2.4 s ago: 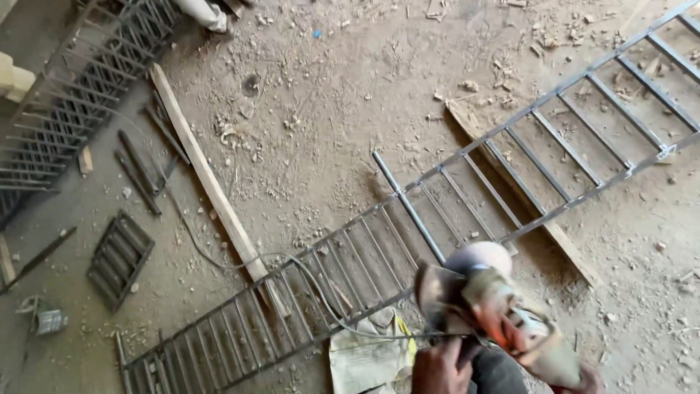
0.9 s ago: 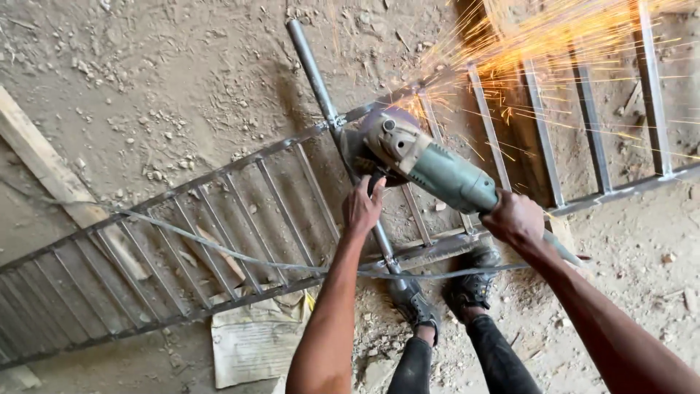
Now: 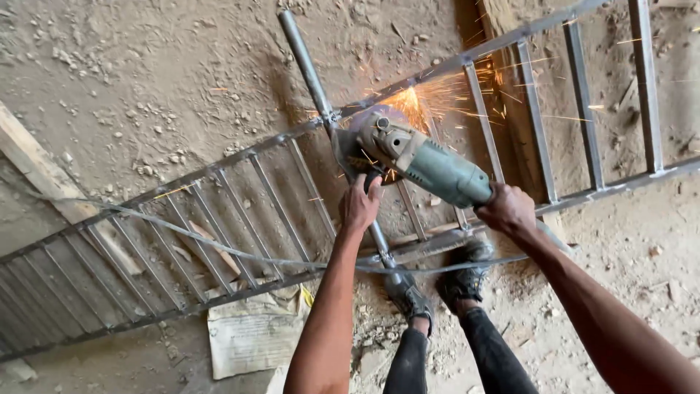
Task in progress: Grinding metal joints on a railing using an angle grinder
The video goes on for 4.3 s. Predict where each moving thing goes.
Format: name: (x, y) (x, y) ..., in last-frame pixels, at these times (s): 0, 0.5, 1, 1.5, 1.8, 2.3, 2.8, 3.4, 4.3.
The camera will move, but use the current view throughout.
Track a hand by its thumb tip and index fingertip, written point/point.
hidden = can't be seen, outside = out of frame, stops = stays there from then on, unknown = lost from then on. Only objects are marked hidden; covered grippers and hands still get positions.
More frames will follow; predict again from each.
green corded angle grinder: (424, 162) (403, 152) (430, 155) (473, 199) (468, 157) (488, 139) (457, 152) (464, 145) (468, 150)
left hand: (377, 180)/(370, 182) (357, 178)/(347, 176) (384, 176)/(375, 177) (428, 232)/(409, 220) (420, 188)/(408, 177) (445, 174)/(429, 161) (418, 186)/(406, 176) (428, 182)/(412, 174) (430, 186)/(412, 177)
right hand: (476, 215)/(485, 200) (464, 195)/(475, 180) (486, 201)/(495, 184) (551, 252)/(556, 239) (534, 207)/(541, 187) (552, 187)/(562, 169) (524, 191)/(533, 177) (533, 185)/(540, 173) (542, 192)/(550, 172)

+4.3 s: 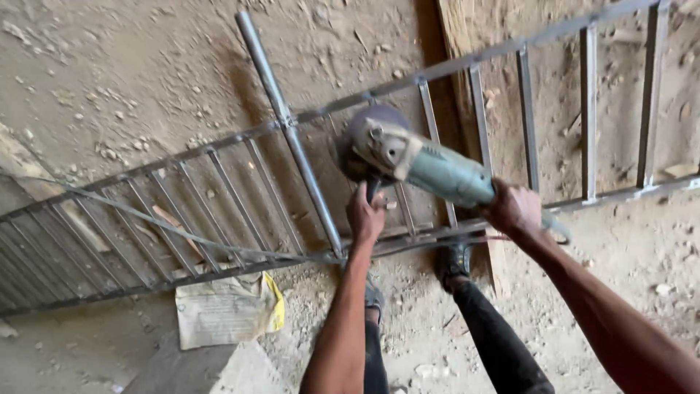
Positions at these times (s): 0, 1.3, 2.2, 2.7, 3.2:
green corded angle grinder: (420, 162) (471, 153) (459, 159) (483, 147) (454, 240)
left hand: (381, 193)/(367, 182) (423, 178)/(409, 166) (416, 179)/(404, 166) (436, 168)/(427, 157) (409, 279)/(395, 265)
right hand: (482, 210)/(493, 190) (524, 209)/(534, 193) (520, 210)/(530, 193) (536, 215)/(548, 203) (526, 294)/(529, 269)

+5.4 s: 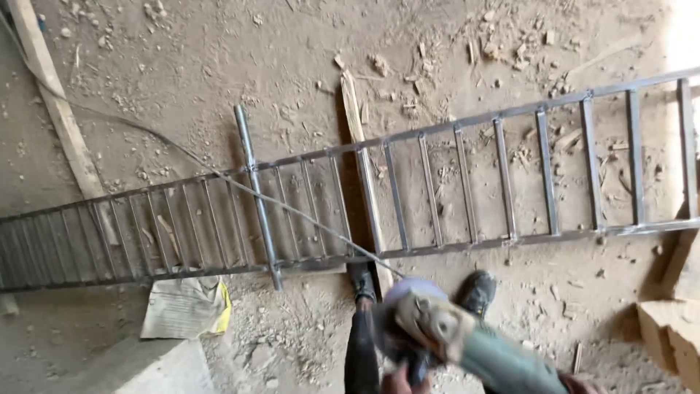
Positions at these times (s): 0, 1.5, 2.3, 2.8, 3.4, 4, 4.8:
green corded angle grinder: (465, 341) (394, 189) (396, 182) (382, 194) (372, 189) (379, 214) (426, 180)
right hand: (547, 383)/(555, 372) (431, 231)/(440, 220) (440, 227)/(450, 210) (426, 235)/(433, 223) (406, 230)/(417, 219) (424, 262)/(434, 242) (479, 211)/(486, 200)

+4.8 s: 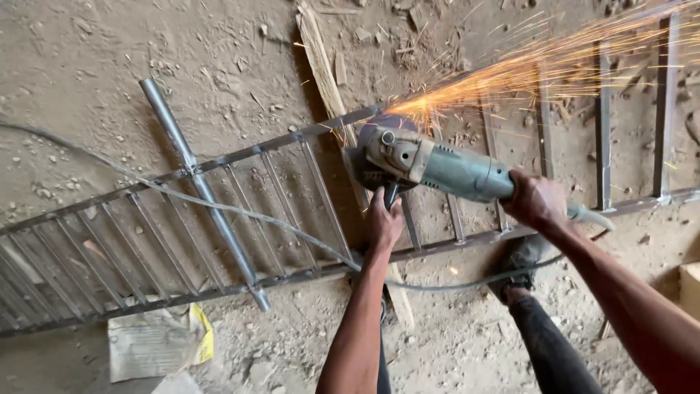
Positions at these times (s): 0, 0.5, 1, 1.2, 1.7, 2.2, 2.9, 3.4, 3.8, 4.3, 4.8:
green corded angle grinder: (429, 164) (434, 167) (409, 163) (428, 162) (410, 167) (443, 168) (416, 176) (425, 174) (413, 177) (466, 162) (461, 165)
left hand: (398, 197)/(384, 185) (391, 196)/(385, 181) (372, 203)/(362, 189) (388, 199)/(381, 186) (374, 205)/(368, 194) (393, 195)/(389, 182) (376, 206)/(370, 190) (377, 203)/(370, 184) (369, 206)/(360, 188) (421, 190)/(412, 172) (415, 189)/(409, 172)
right hand: (503, 203)/(512, 187) (490, 222)/(499, 207) (472, 215)/(482, 199) (490, 211)/(501, 195) (475, 218)/(485, 203) (491, 233)/(505, 212) (472, 233)/(483, 216) (476, 235)/(489, 219) (465, 237)/(475, 221) (521, 232)/(533, 208) (508, 232)/(519, 217)

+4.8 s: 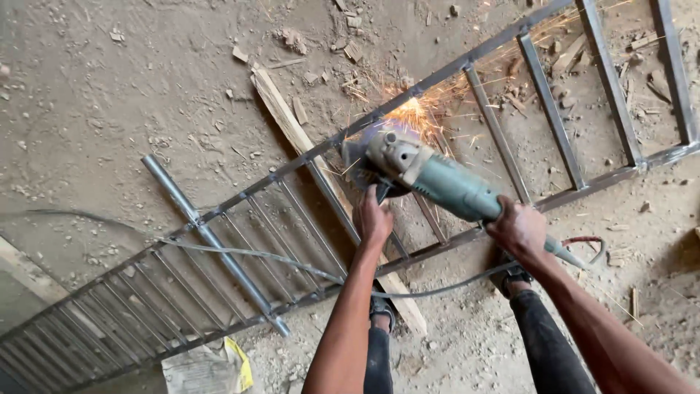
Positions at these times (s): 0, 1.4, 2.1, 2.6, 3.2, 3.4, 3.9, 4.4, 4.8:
green corded angle grinder: (427, 173) (406, 179) (429, 167) (460, 182) (465, 276) (444, 284) (501, 184) (480, 138) (492, 135)
left hand: (387, 205)/(379, 190) (361, 195)/(356, 177) (397, 203)/(385, 188) (417, 217)/(400, 199) (434, 316)/(425, 324) (412, 325)/(406, 333) (469, 231)/(455, 234) (451, 182)/(441, 185) (455, 174)/(446, 173)
right hand: (488, 227)/(498, 211) (435, 247)/(447, 235) (505, 207)/(515, 196) (527, 242)/(530, 213) (570, 315)/(562, 286) (535, 317)/(541, 300) (612, 210)/(605, 186) (572, 162)/(575, 150) (580, 172)/(585, 159)

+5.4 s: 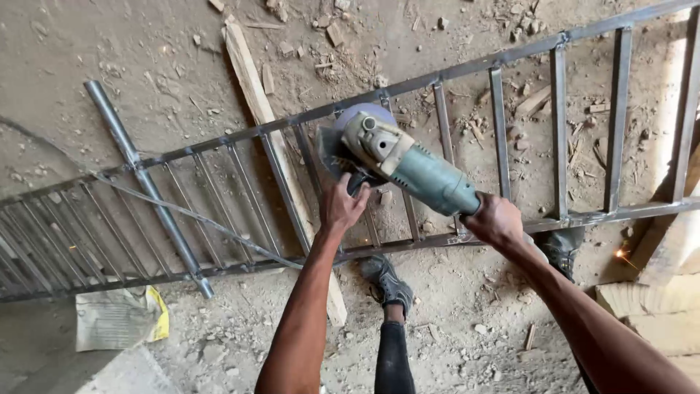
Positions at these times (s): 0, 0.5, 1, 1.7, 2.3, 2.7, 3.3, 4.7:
green corded angle grinder: (407, 164) (435, 151) (376, 162) (388, 151) (427, 158) (433, 170) (460, 192) (479, 144)
left hand: (364, 183)/(355, 184) (393, 167)/(386, 169) (335, 178)/(326, 178) (346, 168)/(335, 169) (382, 175)/(373, 178) (393, 183)/(389, 195) (428, 214)/(403, 218) (436, 161)/(423, 165)
right hand: (464, 219)/(469, 210) (488, 222)/(496, 204) (428, 220)/(433, 210) (440, 213)/(446, 200) (492, 221)/(500, 204) (480, 214)/(483, 207) (521, 264)/(525, 239) (543, 216)/(548, 196)

